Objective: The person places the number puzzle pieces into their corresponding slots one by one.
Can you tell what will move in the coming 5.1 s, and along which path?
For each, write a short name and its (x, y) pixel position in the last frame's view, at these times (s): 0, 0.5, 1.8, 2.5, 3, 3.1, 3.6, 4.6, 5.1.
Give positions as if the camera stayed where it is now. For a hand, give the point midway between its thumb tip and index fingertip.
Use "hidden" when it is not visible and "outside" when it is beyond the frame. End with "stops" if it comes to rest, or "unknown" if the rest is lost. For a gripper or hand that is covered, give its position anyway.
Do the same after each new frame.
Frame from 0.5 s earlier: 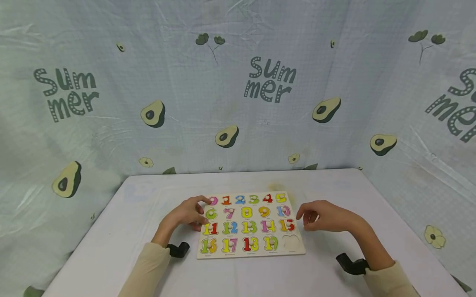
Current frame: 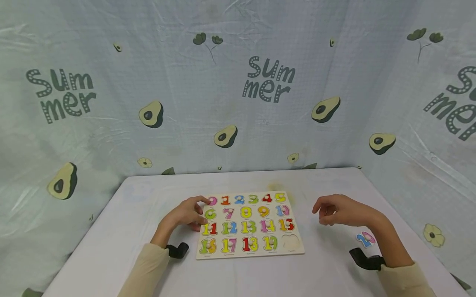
blue and pink number 20 puzzle piece: (367, 239) (367, 239) (363, 235) (347, 226) (328, 227) (323, 226) (308, 229) (291, 241) (290, 241)
right hand: (313, 218) (338, 221) (361, 234) (343, 226) (325, 228) (320, 226) (306, 229) (289, 241) (288, 241)

